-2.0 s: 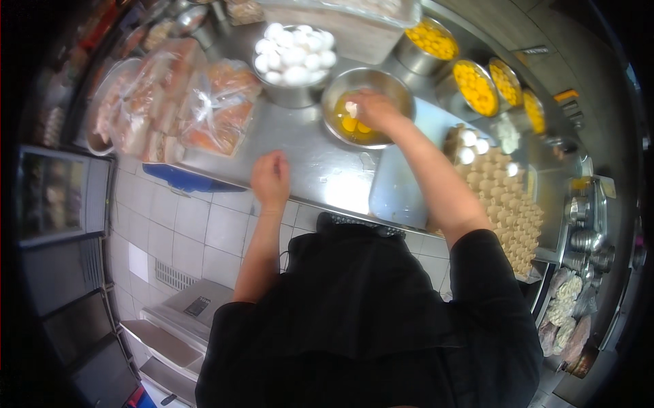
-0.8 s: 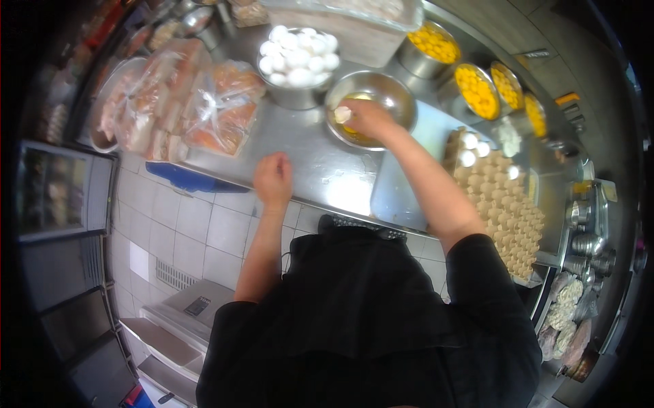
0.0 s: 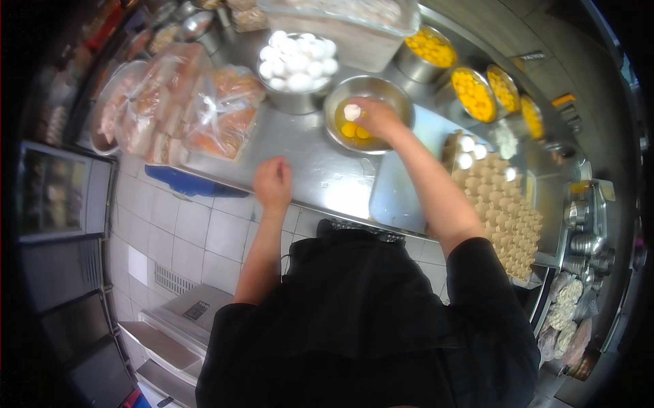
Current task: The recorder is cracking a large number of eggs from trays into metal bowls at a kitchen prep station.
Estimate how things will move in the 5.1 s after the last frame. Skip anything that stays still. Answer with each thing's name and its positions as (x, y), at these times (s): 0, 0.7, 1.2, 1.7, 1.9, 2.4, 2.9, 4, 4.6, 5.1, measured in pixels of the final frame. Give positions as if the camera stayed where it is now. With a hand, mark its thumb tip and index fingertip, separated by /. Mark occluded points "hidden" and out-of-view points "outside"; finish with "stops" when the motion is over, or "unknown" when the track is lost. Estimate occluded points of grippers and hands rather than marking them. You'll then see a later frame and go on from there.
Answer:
steel mixing bowl: (369, 114) (369, 114) (369, 114) (369, 114) (369, 114) (369, 114) (369, 114) (369, 114) (373, 114) (421, 135)
white eggshell half: (352, 112) (349, 118) (355, 127) (373, 118) (374, 114) (371, 115) (327, 32) hidden hidden hidden
left hand: (284, 162)/(283, 160) (285, 163)/(283, 161) (285, 165)/(283, 163) (285, 163)/(284, 161) (285, 163)/(283, 161) (285, 164)/(284, 162) (285, 163)/(284, 162) (308, 148)/(307, 148) (327, 119)/(328, 122) (367, 123)/(359, 131)
right hand: (357, 120)/(353, 102) (358, 122)/(349, 107) (364, 133)/(354, 119) (377, 129)/(368, 110) (380, 126)/(373, 105) (377, 126)/(368, 102) (326, 44)/(334, 23) (457, 146)/(453, 141) (432, 154)/(429, 148) (460, 153)/(452, 154)

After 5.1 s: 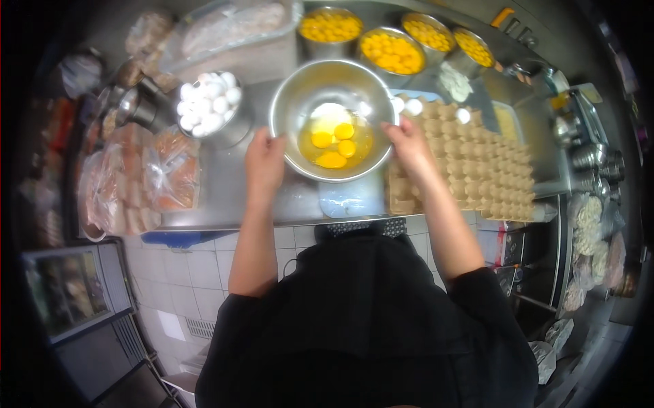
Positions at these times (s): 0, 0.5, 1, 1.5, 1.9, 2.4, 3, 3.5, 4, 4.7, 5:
steel mixing bowl: (333, 120) (455, 62) (471, 22) (451, 1) (457, 2) (413, 18) (280, 141) (289, 141) stops
left hand: (279, 133)/(277, 143) (349, 150)/(337, 140) (346, 152)/(332, 142) (344, 152)/(331, 143) (343, 154)/(331, 145) (339, 147)/(328, 139) (249, 172)/(238, 161) (277, 150)/(275, 141) (364, 150)/(364, 153) (363, 150)/(358, 153) (378, 116)/(362, 107)
right hand: (385, 120)/(380, 123) (492, 82)/(487, 81) (496, 33)/(500, 34) (472, 9)/(477, 7) (476, 14)/(481, 13) (437, 41)/(432, 41) (309, 133)/(318, 136) (489, 138)/(491, 137) (475, 159)/(471, 159) (471, 159)/(468, 155) (475, 124)/(480, 108)

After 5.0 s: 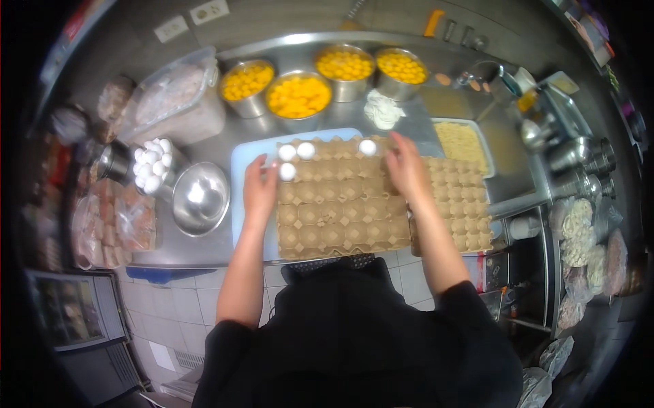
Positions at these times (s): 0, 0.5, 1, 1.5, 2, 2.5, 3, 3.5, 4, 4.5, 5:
white egg: (368, 148) (371, 146) (286, 195) (247, 218) (202, 192) (192, 188) (142, 183) hidden hidden hidden hidden
white egg: (306, 151) (306, 151) (306, 151) (306, 151) (306, 151) (306, 151) (306, 151) (306, 151) (307, 150) (244, 221) (235, 218)
left hand: (274, 165)/(264, 157) (207, 226)/(200, 219) (220, 226)/(219, 219) (190, 224)/(187, 213) (210, 202)/(210, 182) (203, 193)/(197, 171) (147, 184)/(138, 177) (159, 173)/(150, 164) (296, 182)/(292, 161) (208, 167)/(206, 159) (188, 189)/(188, 183)
right hand: (388, 153)/(394, 132) (376, 154)/(367, 133) (289, 206)/(290, 182) (245, 226)/(246, 206) (194, 181)/(210, 182) (186, 178)/(200, 169) (218, 180)/(229, 175) (323, 136)/(325, 130) (320, 161)/(321, 141) (252, 230)/(257, 206) (242, 224)/(248, 204)

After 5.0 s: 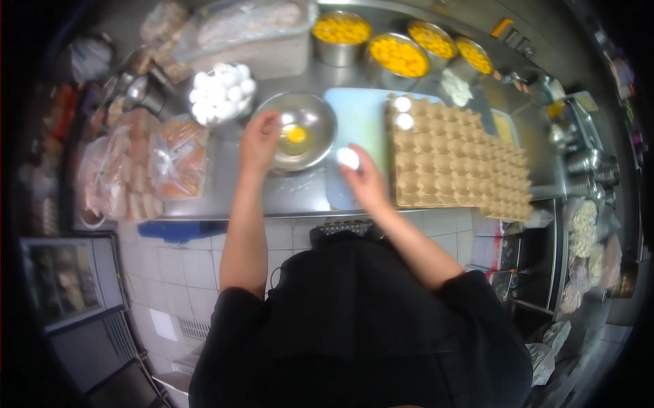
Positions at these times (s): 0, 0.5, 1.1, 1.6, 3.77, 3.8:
steel mixing bowl: (294, 132) (294, 132) (294, 132) (300, 131) (475, 28) (469, 26)
white egg: (347, 158) (290, 117) (280, 110) (188, 82) hidden hidden
left hand: (278, 122)/(276, 117) (296, 126)/(297, 108) (290, 116)/(284, 93) (197, 80)/(183, 73) (173, 109)/(166, 111) (173, 110)/(168, 110)
right hand: (343, 168)/(350, 147) (293, 99)/(297, 115) (280, 97)/(285, 101) (335, 125)/(341, 124) (487, 39)/(493, 39) (489, 44)/(495, 46)

